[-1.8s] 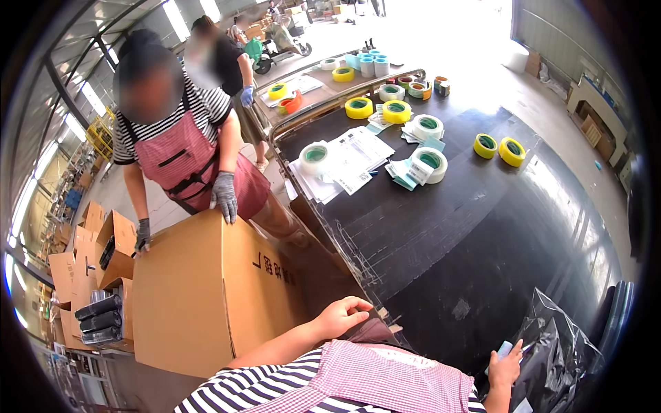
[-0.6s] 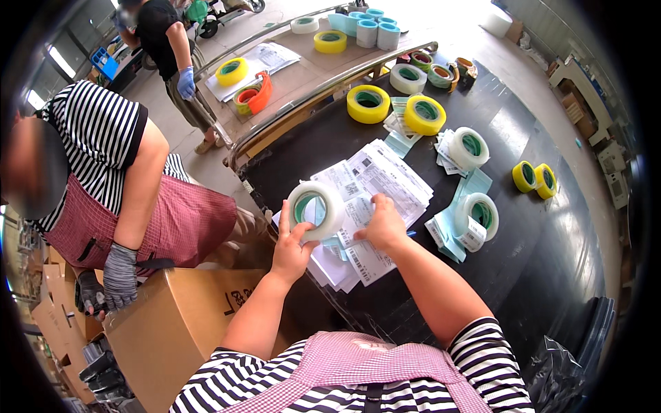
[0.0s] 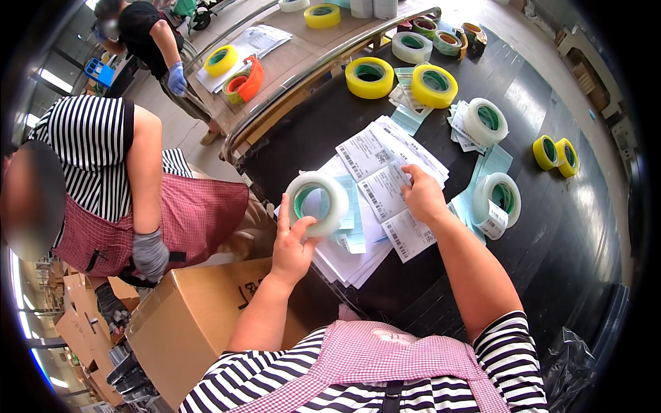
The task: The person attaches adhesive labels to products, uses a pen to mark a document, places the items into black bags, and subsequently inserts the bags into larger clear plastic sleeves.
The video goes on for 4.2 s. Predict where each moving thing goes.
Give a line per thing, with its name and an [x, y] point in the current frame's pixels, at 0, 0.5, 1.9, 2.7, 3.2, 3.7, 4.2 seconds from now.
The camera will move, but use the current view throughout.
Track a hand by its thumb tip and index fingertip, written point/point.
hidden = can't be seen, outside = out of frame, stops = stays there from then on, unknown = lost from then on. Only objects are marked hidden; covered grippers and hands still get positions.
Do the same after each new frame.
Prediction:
clear tape roll with green core: [316, 203] [318, 208] [306, 212] [290, 221] [279, 219] [269, 215] [260, 210]
long blue-backed barcode label strip: [349, 219] [349, 219] [349, 213] [337, 213] [334, 226] stops
left hand: [318, 235]/[315, 222] [318, 238]/[318, 227] [311, 240]/[309, 229] [301, 249]/[299, 238] [299, 246]/[288, 235] [296, 242]/[283, 232] [287, 234]/[276, 224]
right hand: [403, 188]/[404, 171] [375, 196]/[368, 175] [363, 198]/[360, 185] [354, 214]/[348, 196] [368, 235]/[363, 230] [360, 242]/[351, 207] [363, 233]/[358, 216]

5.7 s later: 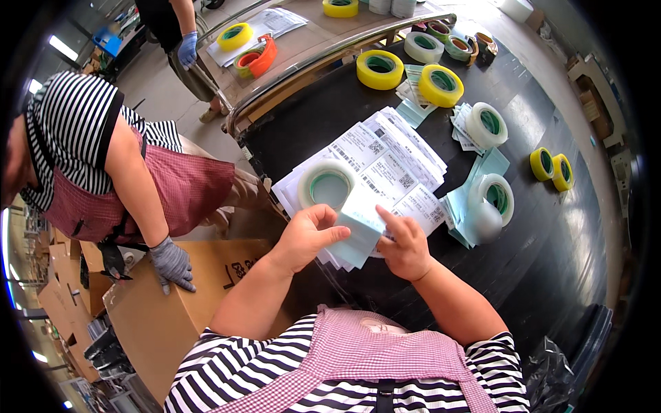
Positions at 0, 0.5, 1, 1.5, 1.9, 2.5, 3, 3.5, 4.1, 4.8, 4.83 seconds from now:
long blue-backed barcode label strip: [357, 227] [355, 207] [348, 204] [351, 207] [351, 219] [366, 245] [394, 231] [373, 207] [354, 215] stops
left hand: [345, 229]/[341, 226] [341, 219]/[339, 216] [329, 202]/[335, 198] [324, 194]/[326, 194] [318, 194]/[280, 160] [350, 229]/[353, 224] [329, 206]/[320, 201] [329, 224]/[322, 217] [336, 225]/[330, 221] stops
right hand: [381, 245]/[376, 239] [391, 234]/[380, 227] [390, 238]/[382, 234] [392, 223]/[398, 216] [361, 220]/[363, 213] [367, 229]/[371, 220] [385, 201]/[391, 195] [376, 180]/[380, 151] [378, 173]/[375, 145] [392, 188]/[404, 160] [391, 187]/[404, 160]

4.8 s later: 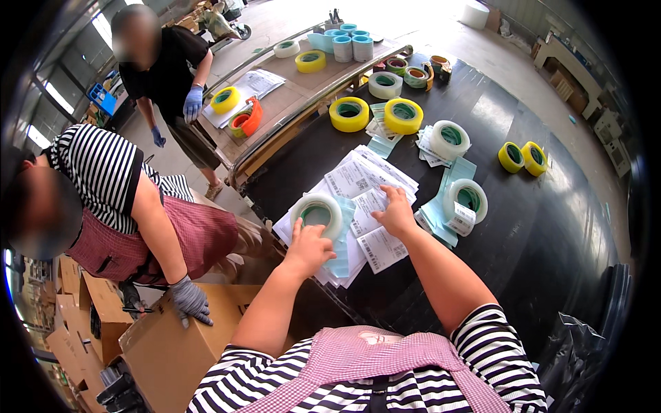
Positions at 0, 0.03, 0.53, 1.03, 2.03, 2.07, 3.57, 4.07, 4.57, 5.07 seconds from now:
strip of white shipping labels: [365, 213] [365, 215] [372, 222] [370, 229] stops
short blue-backed barcode label sheet: hidden hidden hidden hidden [509, 371] [515, 375] outside outside [533, 385] [452, 332]
left hand: [333, 255]/[327, 251] [334, 255]/[328, 251] [337, 248]/[333, 246] [338, 251]/[333, 247] [512, 357]/[515, 348] [517, 363]/[520, 354] outside/[550, 412] outside/[545, 406] [519, 395]/[515, 388] [437, 338]/[437, 329]
right hand: [375, 215]/[382, 189] [374, 214]/[382, 188] [379, 195]/[367, 177] [377, 208]/[371, 184] [512, 379]/[518, 367] [516, 382]/[521, 373] unknown

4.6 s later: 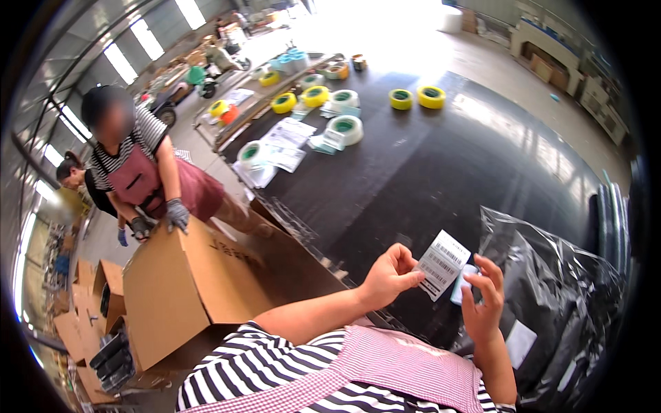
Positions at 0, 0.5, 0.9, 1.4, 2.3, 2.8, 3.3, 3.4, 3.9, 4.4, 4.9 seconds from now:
short blue-backed barcode label sheet: [441, 264] [340, 215] [299, 182] [301, 188] [304, 153] [314, 162] [310, 168] [310, 168] [308, 169] [258, 144] [262, 167]
blue pen: hidden hidden hidden hidden [331, 162] [318, 127] [319, 145] [318, 146] [316, 148] [298, 156] [284, 157]
left hand: [421, 274]/[410, 263] [326, 220]/[327, 213] [288, 186]/[287, 181] [288, 191]/[288, 187] [289, 158]/[290, 153] [299, 165]/[301, 162] [301, 169]/[303, 165] [301, 168]/[303, 164] [301, 168]/[303, 165] [253, 152]/[256, 148] [258, 177]/[260, 175]
right hand: [467, 288]/[467, 279] [400, 267]/[398, 253] [344, 232]/[342, 221] [311, 161]/[302, 153] [342, 165]/[339, 161] [320, 126]/[326, 125] [312, 145]/[315, 145] [311, 145]/[314, 145] [313, 146]/[313, 144] [307, 152]/[304, 148] [293, 164]/[292, 162]

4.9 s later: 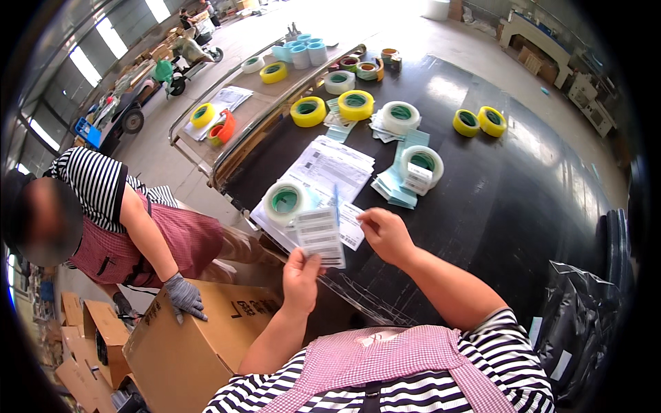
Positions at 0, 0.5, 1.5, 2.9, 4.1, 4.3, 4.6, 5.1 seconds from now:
short blue-backed barcode label sheet: [320, 237] [487, 297] [552, 397] [532, 388] [567, 366] [569, 370] [574, 378] [564, 389]
small barcode sticker: hidden hidden hidden [560, 332] [573, 340] stops
left hand: [317, 255]/[320, 250] [479, 318]/[483, 312] [553, 396]/[559, 390] [538, 383]/[538, 379] [568, 364]/[566, 361] [568, 373]/[568, 368] [574, 381]/[574, 376] [567, 387]/[569, 384]
right hand: [365, 227]/[361, 222] [504, 312]/[500, 310] [553, 398]/[559, 392] [563, 335]/[569, 323] [566, 374]/[570, 367] [569, 377]/[571, 374] unknown

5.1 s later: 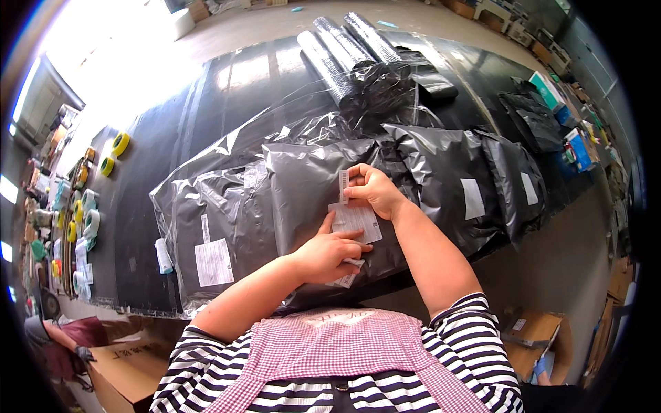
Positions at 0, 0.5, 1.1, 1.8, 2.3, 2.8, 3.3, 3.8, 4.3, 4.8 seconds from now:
short blue-backed barcode label sheet: [347, 274] [348, 277] [348, 277] [346, 276] [352, 224] [380, 230] [458, 244] [447, 240] [447, 241] [451, 233]
small barcode sticker: hidden hidden hidden hidden hidden hidden [479, 164] [465, 166] [462, 169] [459, 167]
left hand: [352, 267]/[356, 259] [348, 273]/[349, 269] [347, 273]/[345, 269] [345, 272]/[345, 268] [358, 224]/[350, 223] [380, 229]/[371, 224] [456, 242]/[460, 231] [450, 235]/[448, 229] [451, 236]/[450, 228] [457, 226]/[459, 216]
right hand: [346, 188]/[347, 173] [348, 189]/[347, 172] [345, 195]/[343, 171] [333, 181]/[344, 161] [360, 233]/[364, 218] [394, 229]/[397, 228] [470, 174]/[472, 168] [456, 172]/[453, 157] [449, 179]/[450, 158] [449, 150]/[451, 146]

